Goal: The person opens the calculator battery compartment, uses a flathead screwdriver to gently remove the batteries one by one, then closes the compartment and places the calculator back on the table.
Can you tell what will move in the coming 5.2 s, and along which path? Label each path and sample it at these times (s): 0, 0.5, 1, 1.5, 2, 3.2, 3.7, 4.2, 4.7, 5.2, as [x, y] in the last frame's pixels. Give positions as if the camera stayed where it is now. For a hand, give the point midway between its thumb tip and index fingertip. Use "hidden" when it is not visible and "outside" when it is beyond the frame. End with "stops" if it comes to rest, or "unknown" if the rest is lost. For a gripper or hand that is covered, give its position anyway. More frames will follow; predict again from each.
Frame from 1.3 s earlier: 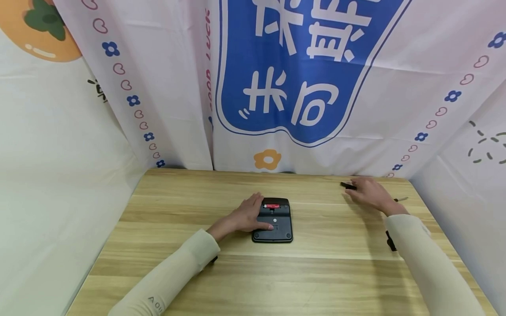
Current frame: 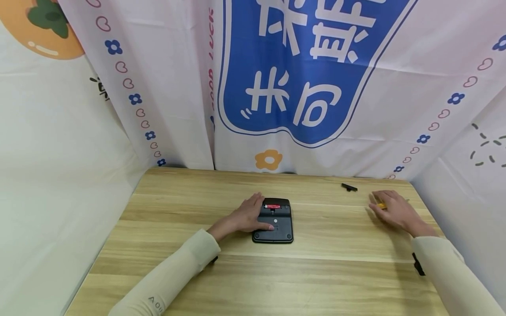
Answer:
yellow-handled screwdriver: [384, 205] [383, 205] [382, 205] [378, 202] [378, 200] [380, 192] [383, 192] [386, 192] [389, 191] [383, 187]
right hand: [364, 198] [367, 204] [366, 204] [367, 202] [369, 201] [372, 192] [372, 189] [378, 179] [389, 171] [399, 169]

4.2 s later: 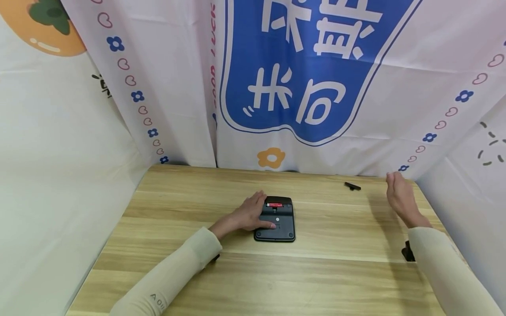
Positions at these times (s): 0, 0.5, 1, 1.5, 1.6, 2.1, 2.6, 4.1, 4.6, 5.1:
yellow-handled screwdriver: [390, 191] [394, 191] [387, 186] [375, 186] [372, 187] [361, 189] [349, 189] [315, 190] [303, 191] [298, 191]
right hand: [382, 178] [394, 170] [404, 168] [393, 171] [389, 172] [376, 173] [364, 173] [324, 171] [311, 172] [305, 171]

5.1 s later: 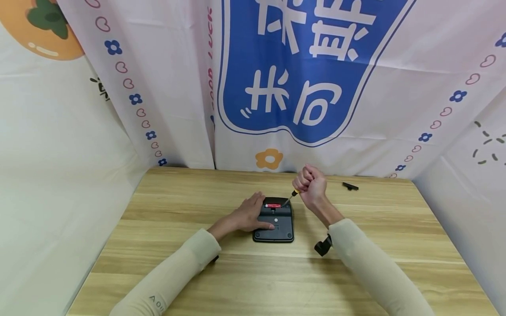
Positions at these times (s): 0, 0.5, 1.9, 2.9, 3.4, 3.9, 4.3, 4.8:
right hand: [302, 172] [296, 172] [288, 177] [296, 177] [284, 178] [288, 178] [295, 178] [305, 180]

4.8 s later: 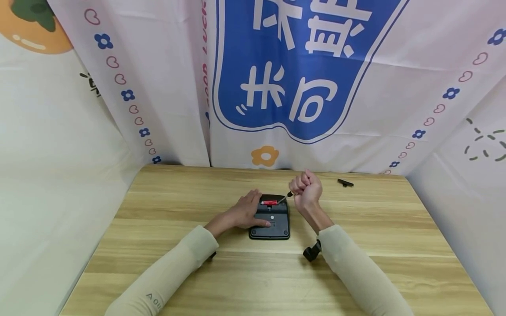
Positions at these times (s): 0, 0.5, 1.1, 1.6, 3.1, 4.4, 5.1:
yellow-handled screwdriver: [291, 193] [294, 193] [293, 193] [295, 193] [323, 191] [365, 188] [382, 188]
right hand: [301, 177] [304, 178] [303, 177] [305, 176] [335, 179] [378, 179] [396, 177]

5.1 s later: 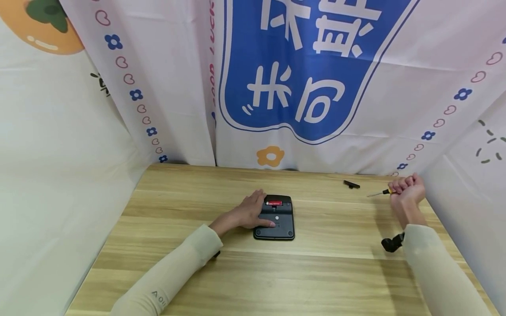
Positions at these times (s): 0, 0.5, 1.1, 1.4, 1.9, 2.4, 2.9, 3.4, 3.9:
yellow-handled screwdriver: [389, 190] [397, 190] [402, 182] [396, 186] [391, 190] [388, 194] [385, 197] [384, 200] [382, 200]
right hand: [404, 179] [400, 171] [382, 179] [377, 187] [373, 192] [370, 196] [366, 199] [362, 202] [362, 202]

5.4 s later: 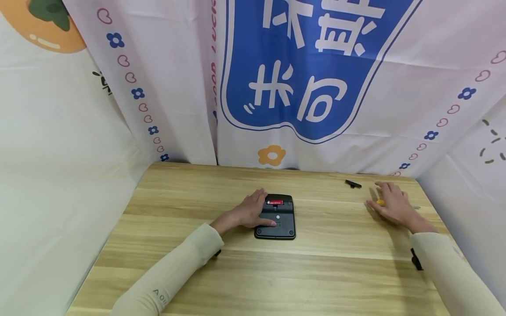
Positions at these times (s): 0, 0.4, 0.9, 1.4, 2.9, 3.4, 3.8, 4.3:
right hand: [364, 192] [364, 187] [358, 185] [346, 184] [310, 185] [299, 188] [291, 191] [281, 195]

